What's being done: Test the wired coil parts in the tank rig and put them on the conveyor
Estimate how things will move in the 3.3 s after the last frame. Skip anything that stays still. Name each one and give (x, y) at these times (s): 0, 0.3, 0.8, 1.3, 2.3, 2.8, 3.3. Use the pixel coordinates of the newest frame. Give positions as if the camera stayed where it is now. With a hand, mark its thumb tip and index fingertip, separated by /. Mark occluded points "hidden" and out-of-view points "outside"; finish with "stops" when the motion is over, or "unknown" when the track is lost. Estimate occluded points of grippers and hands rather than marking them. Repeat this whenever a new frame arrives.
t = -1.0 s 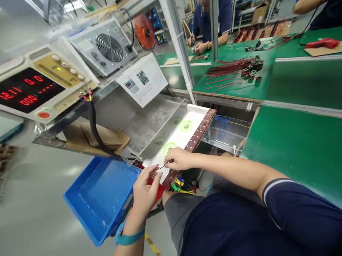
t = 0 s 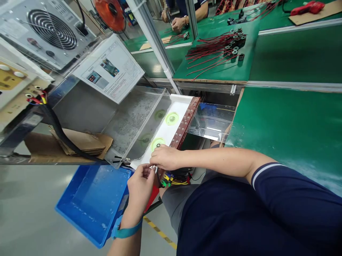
wired coil part with red and black leads: (154, 166) (155, 170) (158, 171) (155, 163) (160, 155) (160, 155) (161, 152)
left hand: (155, 168)/(152, 167) (159, 173)/(157, 176) (162, 174)/(158, 176) (160, 171)/(157, 173) (164, 173)/(162, 175) (172, 165)/(171, 165) (176, 162)/(174, 162)
right hand: (154, 166)/(154, 166) (154, 169)/(157, 171) (157, 169)/(160, 171) (157, 160)/(154, 161) (195, 140)/(191, 140) stops

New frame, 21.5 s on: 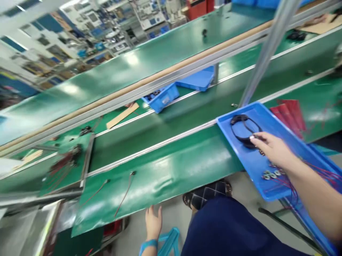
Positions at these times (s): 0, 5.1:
right hand: (251, 139)/(251, 137) (190, 173)/(191, 169)

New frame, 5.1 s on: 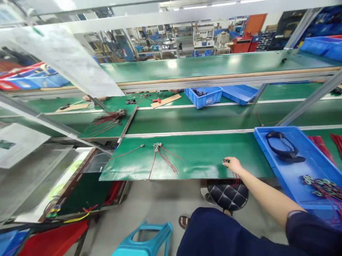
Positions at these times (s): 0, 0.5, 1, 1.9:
single coil part with red lead: (131, 151) (131, 151) (131, 151) (135, 157)
small bunch of red-wired coil parts: (227, 163) (182, 154) (166, 149) (150, 151)
right hand: (224, 163)/(223, 161) (180, 156)/(181, 153) (165, 149)/(165, 148) (144, 155)/(153, 148)

